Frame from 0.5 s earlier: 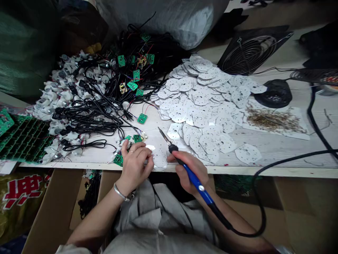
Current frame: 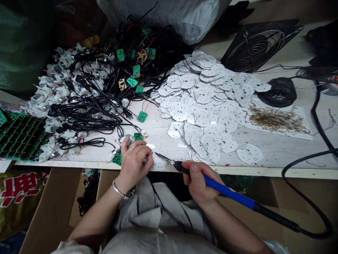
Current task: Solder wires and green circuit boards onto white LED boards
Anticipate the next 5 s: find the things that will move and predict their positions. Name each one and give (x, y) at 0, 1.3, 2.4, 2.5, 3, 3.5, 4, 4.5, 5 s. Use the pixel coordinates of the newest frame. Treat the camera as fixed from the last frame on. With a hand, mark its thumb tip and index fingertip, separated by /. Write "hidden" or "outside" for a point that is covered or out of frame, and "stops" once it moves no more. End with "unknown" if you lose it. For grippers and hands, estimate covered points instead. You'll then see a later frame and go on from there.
blue soldering iron: (218, 187) (212, 189) (214, 197) (215, 198) (208, 200) (208, 199) (207, 199) (198, 188) (178, 181)
right hand: (191, 164)/(181, 166) (186, 167)/(178, 167) (191, 176)/(182, 169) (193, 178)/(184, 173) (185, 178)/(177, 174) (185, 176)/(177, 173) (185, 177)/(176, 174) (183, 170)/(181, 160) (166, 164)/(162, 156)

